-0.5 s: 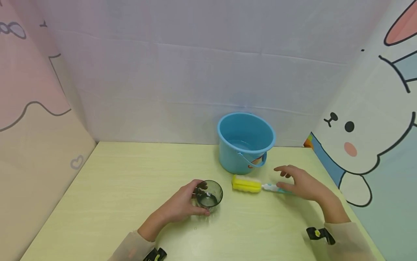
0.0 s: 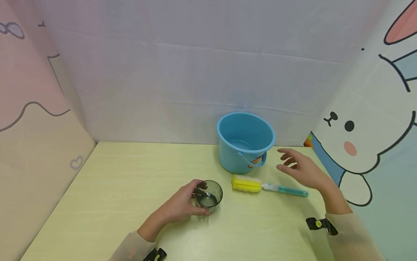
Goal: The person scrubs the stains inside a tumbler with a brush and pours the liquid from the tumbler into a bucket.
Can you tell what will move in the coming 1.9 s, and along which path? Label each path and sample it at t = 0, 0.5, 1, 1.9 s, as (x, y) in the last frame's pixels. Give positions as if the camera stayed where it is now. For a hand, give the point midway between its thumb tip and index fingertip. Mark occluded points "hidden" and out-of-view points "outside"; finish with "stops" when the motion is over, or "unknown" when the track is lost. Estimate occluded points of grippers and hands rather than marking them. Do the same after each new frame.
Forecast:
right hand: (277, 158) (277, 146) (277, 132) (270, 123)

